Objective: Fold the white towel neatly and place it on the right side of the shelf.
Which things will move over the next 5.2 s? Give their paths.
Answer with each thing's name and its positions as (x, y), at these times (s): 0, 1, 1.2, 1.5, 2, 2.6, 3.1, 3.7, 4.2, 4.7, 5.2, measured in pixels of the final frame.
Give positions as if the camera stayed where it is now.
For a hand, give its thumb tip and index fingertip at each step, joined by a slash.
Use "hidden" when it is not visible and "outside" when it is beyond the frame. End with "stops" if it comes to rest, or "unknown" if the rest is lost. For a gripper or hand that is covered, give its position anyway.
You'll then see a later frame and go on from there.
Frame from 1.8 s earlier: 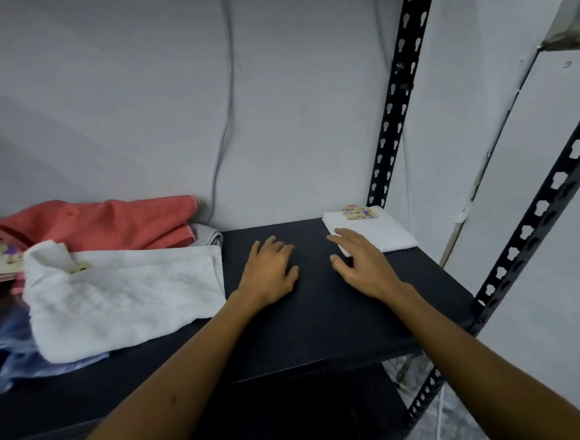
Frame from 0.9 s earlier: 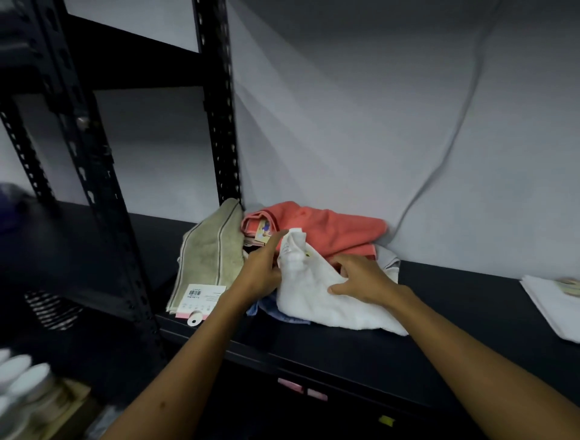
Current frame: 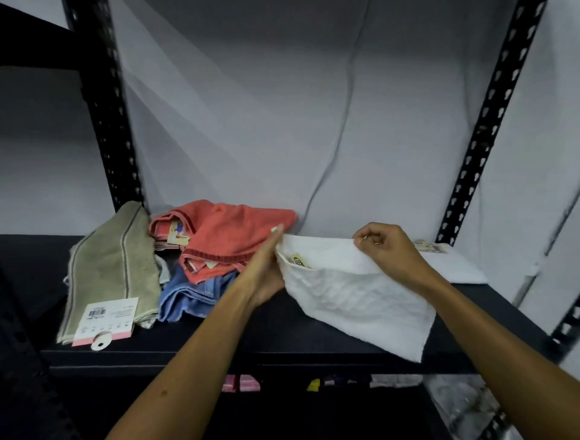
white quilted face towel: (358, 290) (364, 341) (352, 336) (358, 300) (356, 280) (364, 247) (329, 283) (326, 293) (346, 296) (356, 291) (359, 293)
left hand: (290, 233)/(306, 240) (296, 298)/(308, 285) (306, 264)/(311, 261) (315, 221)/(314, 194) (331, 199)/(320, 163) (329, 266)/(342, 257) (272, 256)/(276, 246) (270, 279)/(276, 269) (311, 313)/(317, 303) (326, 332)/(329, 304) (323, 328)/(328, 317)
right hand: (356, 239)/(353, 245) (312, 306)/(311, 287) (313, 279)/(315, 271) (353, 211)/(346, 202) (360, 181)/(357, 179) (408, 178)/(407, 169) (409, 260)/(408, 254) (371, 268)/(371, 259) (361, 267)/(361, 271) (376, 339)/(373, 325) (410, 342)/(405, 348)

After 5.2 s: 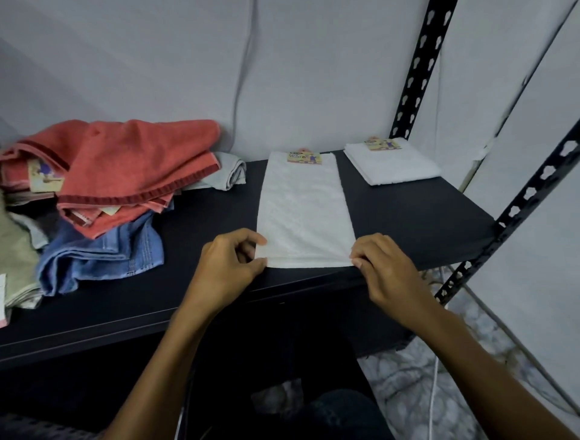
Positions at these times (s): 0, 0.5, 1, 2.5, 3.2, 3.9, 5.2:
white quilted face towel: (304, 210) (307, 212) (305, 213) (304, 219) (309, 231) (309, 231) (319, 235)
left hand: (263, 260)/(266, 247) (264, 264)/(267, 259) (263, 269)/(263, 270) (295, 223)/(287, 200) (288, 189)/(279, 176) (287, 182)/(269, 163) (305, 201)/(306, 186)
right hand: (359, 257)/(354, 263) (359, 269)/(356, 264) (363, 267)/(357, 263) (306, 217)/(315, 192) (305, 180)/(310, 176) (297, 176)/(307, 162) (323, 229)/(323, 201)

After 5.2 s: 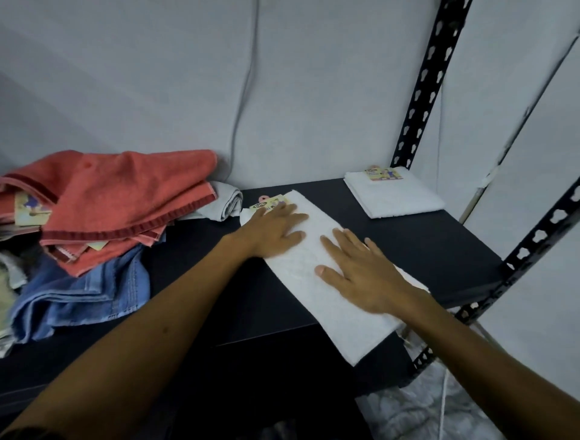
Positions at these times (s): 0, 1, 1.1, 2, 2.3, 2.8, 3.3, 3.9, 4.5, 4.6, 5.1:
white quilted face towel: (317, 268) (302, 266) (302, 266) (301, 266) (307, 264) (329, 263) (320, 274) (325, 282) (328, 291) (330, 294) (333, 322)
left hand: (303, 234)/(305, 217) (256, 262)/(244, 231) (259, 262)/(244, 231) (255, 261)/(236, 231) (268, 269)/(243, 230) (286, 242)/(280, 211) (284, 235)/(282, 219) (278, 355)/(275, 365) (294, 372)/(279, 350) (294, 367)/(280, 340) (293, 381)/(298, 334)
right hand: (320, 268)/(322, 235) (309, 266)/(324, 231) (329, 262)/(348, 228) (341, 258)/(356, 223) (364, 235)/(372, 244) (362, 252)/(355, 239) (368, 302)/(370, 279) (376, 343)/(378, 315) (387, 348)/(394, 305) (389, 342)/(393, 306) (389, 342)/(383, 319)

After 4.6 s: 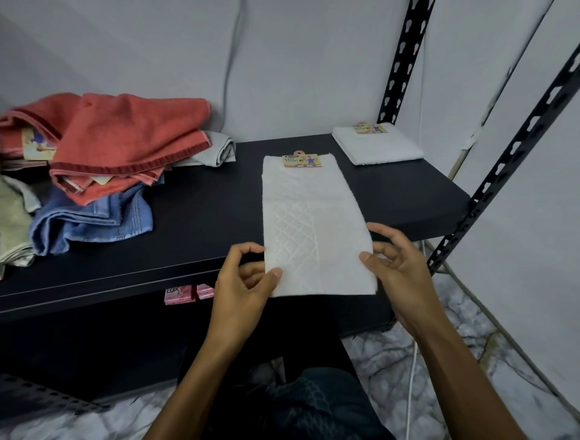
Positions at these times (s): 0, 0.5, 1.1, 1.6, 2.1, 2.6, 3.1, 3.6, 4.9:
white quilted face towel: (314, 227) (318, 251) (316, 255) (316, 251) (315, 233) (308, 202) (294, 149) (275, 137) (284, 193)
left hand: (279, 272)/(268, 250) (279, 285)/(284, 247) (281, 270)/(288, 254) (277, 259)/(285, 249) (273, 232)/(279, 225) (260, 167)/(256, 147) (234, 112)/(226, 105) (231, 95)/(233, 94) (286, 203)/(266, 172)
right hand: (361, 255)/(366, 224) (362, 253)/(357, 234) (359, 257)/(354, 246) (360, 253)/(353, 237) (365, 227)/(357, 220) (362, 166)/(362, 145) (354, 95)/(350, 83) (317, 94)/(312, 94) (297, 185)/(296, 162)

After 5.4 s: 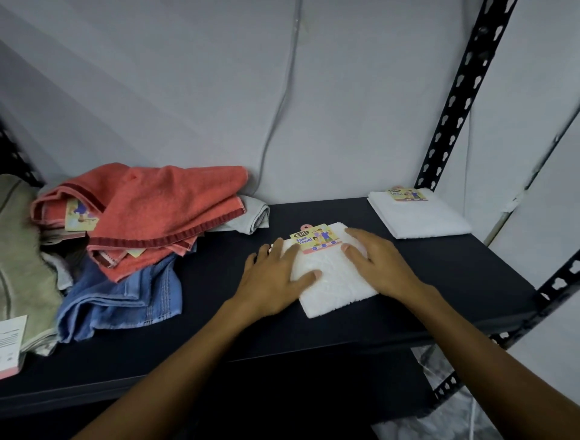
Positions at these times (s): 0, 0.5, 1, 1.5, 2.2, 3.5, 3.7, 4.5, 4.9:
white quilted face towel: (328, 270) (334, 270) (329, 272) (326, 277) (326, 275) (411, 205) (410, 211) stops
left hand: (317, 270)/(299, 245) (283, 244)/(281, 252) (282, 245)/(282, 256) (287, 246)/(280, 242) (298, 273)/(281, 244) (353, 221)/(338, 206) (352, 221)/(338, 206) (353, 213)/(342, 216) (390, 208)/(376, 189)
right hand: (345, 245)/(344, 226) (329, 222)/(329, 223) (330, 224)/(328, 227) (342, 223)/(342, 227) (340, 255)/(356, 259) (433, 191)/(417, 174) (443, 204)/(427, 189) (442, 206)/(429, 188) (440, 208)/(432, 189)

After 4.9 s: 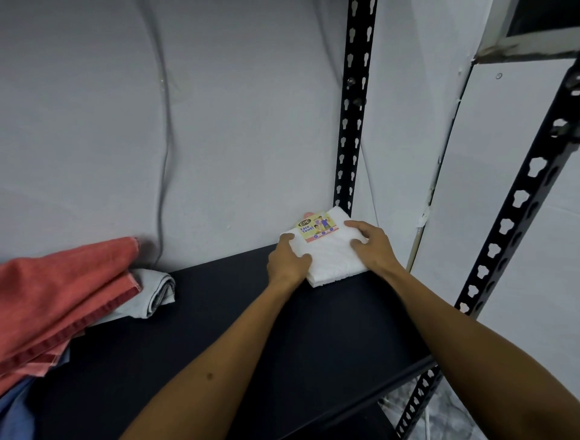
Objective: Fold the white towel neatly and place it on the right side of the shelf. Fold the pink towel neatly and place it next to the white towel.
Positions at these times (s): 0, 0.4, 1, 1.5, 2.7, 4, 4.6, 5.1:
coral pink towel: (54, 301) (54, 301) (54, 301) (54, 301) (80, 287) (218, 304) (220, 302) (190, 287)
left hand: (305, 254)/(291, 234) (306, 256)/(298, 245) (266, 272)/(270, 266) (253, 285)/(254, 271) outside (138, 384)/(130, 355) (119, 357)/(128, 337) (83, 221)/(85, 216)
right hand: (355, 243)/(344, 225) (357, 239)/(348, 226) (306, 258)/(307, 236) (306, 257)/(308, 234) (78, 276)/(58, 247) (194, 339)/(189, 333) (187, 279)/(180, 277) (136, 228)/(116, 192)

